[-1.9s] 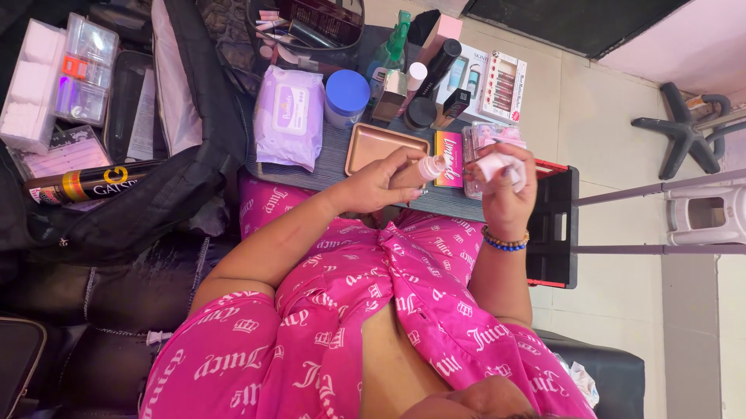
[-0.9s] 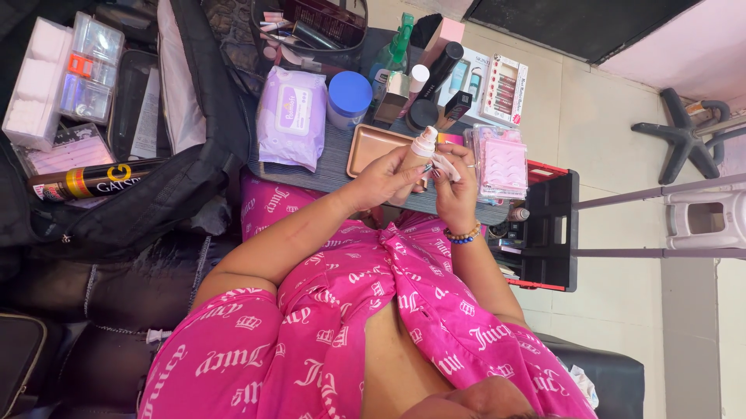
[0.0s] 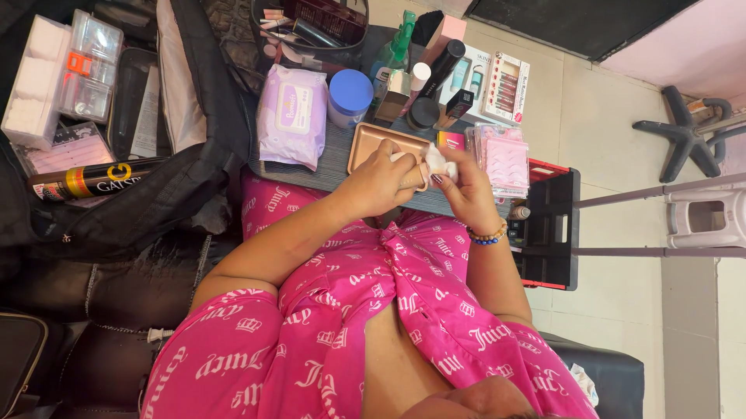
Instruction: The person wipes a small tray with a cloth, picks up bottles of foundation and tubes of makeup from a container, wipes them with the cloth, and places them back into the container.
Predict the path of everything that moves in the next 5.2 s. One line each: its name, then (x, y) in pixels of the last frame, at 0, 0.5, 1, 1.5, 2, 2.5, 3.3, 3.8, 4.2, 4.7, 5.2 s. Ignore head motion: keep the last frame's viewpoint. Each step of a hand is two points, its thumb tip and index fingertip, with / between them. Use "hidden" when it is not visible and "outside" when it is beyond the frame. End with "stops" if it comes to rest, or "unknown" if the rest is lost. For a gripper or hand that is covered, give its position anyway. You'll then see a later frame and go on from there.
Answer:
beige foundation bottle: (410, 178) (413, 183) (414, 181) (418, 183) (413, 177) (417, 184) (420, 176) (417, 210) (426, 178) (444, 189) (438, 186)
white pump top with dip tube: (425, 172) (429, 179) (430, 176) (435, 179) (434, 157) (439, 169) hidden hidden hidden hidden hidden
white wet wipe: (439, 163) (440, 160) (443, 168) (450, 156) (458, 155) (429, 156) (438, 156) (449, 175) (438, 150) (475, 156) (464, 149)
small white bottle cap: (397, 156) (401, 160) (402, 158) (410, 157) hidden hidden (411, 155) (444, 215) (439, 217) (434, 220) hidden
left hand: (410, 193)/(412, 165) (408, 197)/(416, 168) (413, 192)/(414, 165) (411, 195)/(420, 168) (424, 187)/(430, 180) (425, 194)/(433, 189) (426, 188)/(427, 152) (433, 199)/(446, 205) (441, 189)/(444, 176) (429, 210)/(443, 213) (438, 212)/(426, 187)
right hand: (439, 176)/(441, 160) (440, 166)/(440, 160) (443, 179)/(445, 156) (446, 160)/(447, 151) (473, 158)/(457, 147) (450, 178)/(437, 155) (444, 159)/(440, 141) (464, 177)/(435, 160) (449, 154)/(430, 139) (495, 151)/(465, 142) (479, 147)/(457, 131)

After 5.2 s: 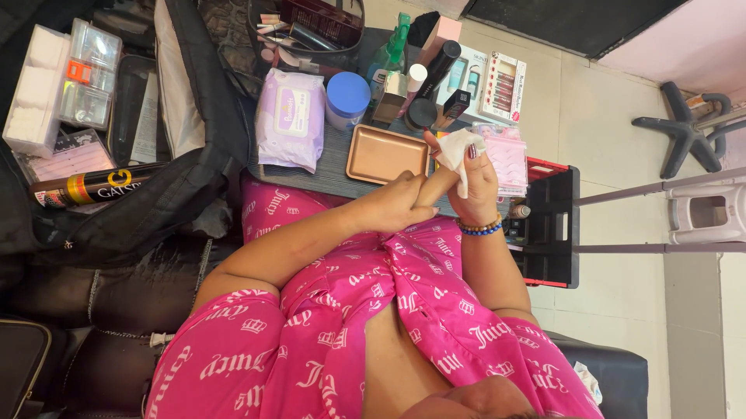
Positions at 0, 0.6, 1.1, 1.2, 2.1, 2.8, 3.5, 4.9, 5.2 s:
beige foundation bottle: (435, 187) (436, 172) (438, 176) (435, 183) (425, 170) (431, 184) (429, 183) (401, 150) (412, 154)
white pump top with dip tube: hidden (460, 142) (463, 148) (463, 151) hidden hidden hidden (430, 131) (452, 147)
white wet wipe: (459, 150) (425, 159) (433, 164) (455, 152) (462, 148) (465, 160) (470, 160) (368, 134) (370, 136)
left hand: (435, 213)/(424, 189) (434, 205)/(429, 213) (432, 208)/(437, 204) (430, 212)/(438, 198) (419, 190)/(411, 163) (424, 208)/(424, 209) (425, 202)/(426, 198) (396, 172)/(393, 146) (393, 163)/(391, 142)
right hand: (474, 148)/(452, 132) (445, 173)/(425, 152) (444, 177)/(424, 153) (461, 168)/(438, 145) (453, 151)/(440, 140) (475, 167)/(450, 155) (474, 163)/(455, 155) (444, 140)/(432, 134) (437, 141)/(430, 151)

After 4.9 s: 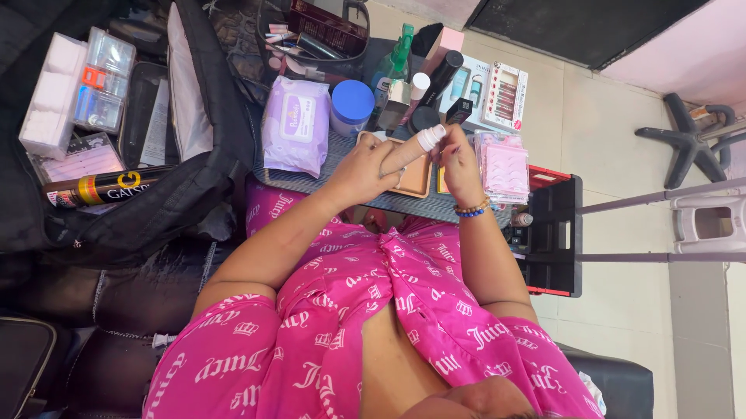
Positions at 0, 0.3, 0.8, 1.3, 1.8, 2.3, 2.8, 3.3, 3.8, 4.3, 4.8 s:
beige foundation bottle: (402, 155) (413, 158) (417, 175) (418, 194) (417, 179) (420, 185) (415, 189) (410, 193) (420, 188) (422, 177) (418, 170)
white pump top with dip tube: (431, 136) (453, 151) (455, 167) (454, 176) (451, 162) (467, 165) (498, 191) (518, 234) (459, 195) (460, 173) (454, 162)
small white bottle cap: hidden (384, 140) hidden hidden hidden hidden (410, 159) (415, 162) hidden hidden hidden
left hand: (398, 176)/(395, 150) (394, 167)/(393, 146) (404, 191)/(404, 171) (417, 223)/(414, 211) (417, 203)/(421, 185) (415, 211)/(423, 188) (417, 204)/(421, 178) (418, 206)/(415, 184) (419, 200)/(419, 179) (414, 190)/(409, 171) (408, 187)/(407, 165)
right hand: (445, 145)/(434, 139) (438, 146)/(432, 156) (434, 159)/(433, 168) (438, 183)/(445, 179) (456, 189)/(453, 134) (470, 182)/(461, 150) (489, 208)/(513, 161) (499, 250)/(547, 207) (443, 209)/(466, 171) (448, 193)/(458, 165) (456, 180)/(454, 146)

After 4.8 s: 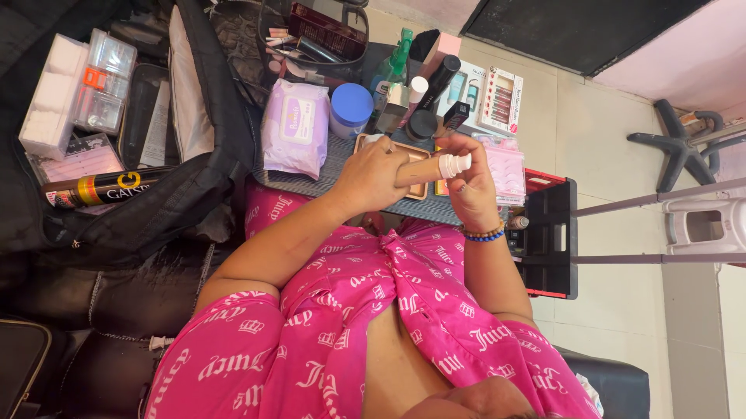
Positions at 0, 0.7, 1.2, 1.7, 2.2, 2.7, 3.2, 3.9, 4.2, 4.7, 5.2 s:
beige foundation bottle: (417, 172) (419, 187) (423, 189) (419, 183) (447, 165) (424, 178) (424, 188) (420, 186) (420, 179) (413, 185) (425, 188)
white pump top with dip tube: (453, 164) (447, 162) (449, 164) (444, 161) (447, 140) (414, 155) (417, 157) hidden hidden hidden hidden
small white bottle cap: hidden hidden hidden hidden (392, 137) (402, 130) (400, 131) (412, 155) (415, 149) (411, 152) (428, 153)
left hand: (408, 189)/(407, 167) (412, 226)/(415, 223) (423, 220)/(418, 217) (420, 212)/(423, 204) (393, 148)/(402, 123) (391, 131)/(391, 109) (391, 132)/(403, 114) (407, 159)/(418, 137) (410, 162)/(421, 135) (409, 145)/(414, 135) (415, 158)/(425, 133)
right hand: (455, 182)/(454, 148) (467, 190)/(430, 154) (447, 176)/(427, 164) (438, 181)/(419, 154) (431, 170)/(441, 151) (416, 185)/(418, 158) (434, 181)/(416, 172) (431, 178)/(416, 174) (413, 175)/(418, 161) (414, 179)/(415, 155) (447, 155)/(418, 151)

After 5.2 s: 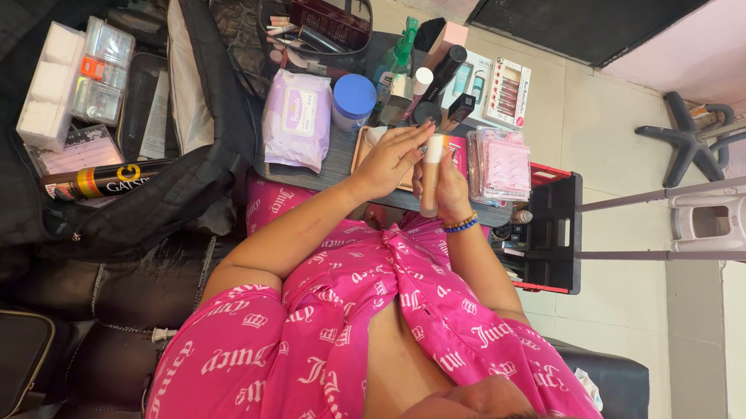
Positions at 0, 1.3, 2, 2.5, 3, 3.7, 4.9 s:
beige foundation bottle: (430, 184) (473, 122) (476, 115) stops
white wet wipe: (374, 136) (390, 156) (382, 160) (384, 167) (353, 174) (346, 168) (355, 162)
small white bottle cap: (435, 148) (489, 107) (487, 102) stops
left hand: (421, 153)/(432, 128) (385, 167)/(388, 149) (377, 180)/(385, 147) (376, 167)/(377, 155) (359, 172)/(351, 169) (351, 168)/(344, 168) (357, 166)/(349, 166)
right hand: (453, 151)/(424, 146) (477, 117)/(491, 100) (568, 207)/(576, 205) (531, 238)/(530, 240) (517, 231)/(520, 231) (504, 222)/(520, 225) (527, 221)/(545, 226)

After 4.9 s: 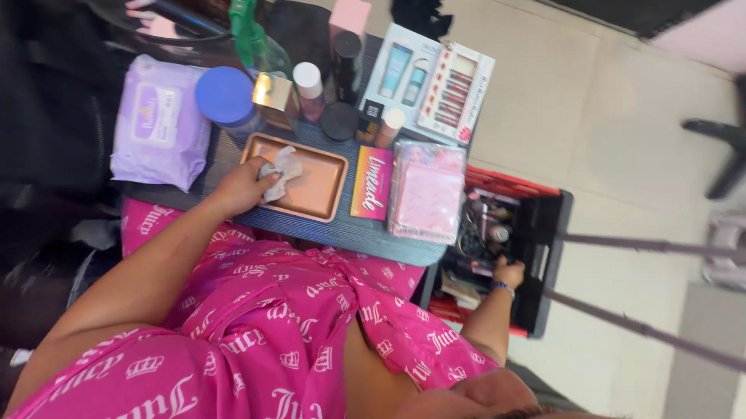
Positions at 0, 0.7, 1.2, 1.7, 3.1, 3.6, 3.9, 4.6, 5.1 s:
white wet wipe: (281, 172) (311, 162) (301, 184) (255, 146) (341, 270) (300, 146) (304, 243) (327, 253) (337, 216)
foundation bottle with black cap: hidden (518, 242) (340, 201) (322, 186) (351, 172) (299, 205) (322, 169) (322, 178) (325, 187)
left hand: (278, 179)/(273, 176) (301, 172)/(309, 155) (291, 217)/(319, 177) (241, 181)/(254, 136) (318, 267)/(342, 253) (269, 159)/(281, 114) (290, 219)/(301, 188) (313, 240)/(326, 221) (313, 208)/(332, 186)
right hand: (502, 244)/(523, 251) (563, 289)/(544, 250) (404, 214)/(393, 170) (330, 214)/(335, 163) (368, 189)/(355, 154) (312, 214)/(321, 169) (318, 204)/(342, 153) (323, 204)/(327, 153) (329, 209)/(340, 158)

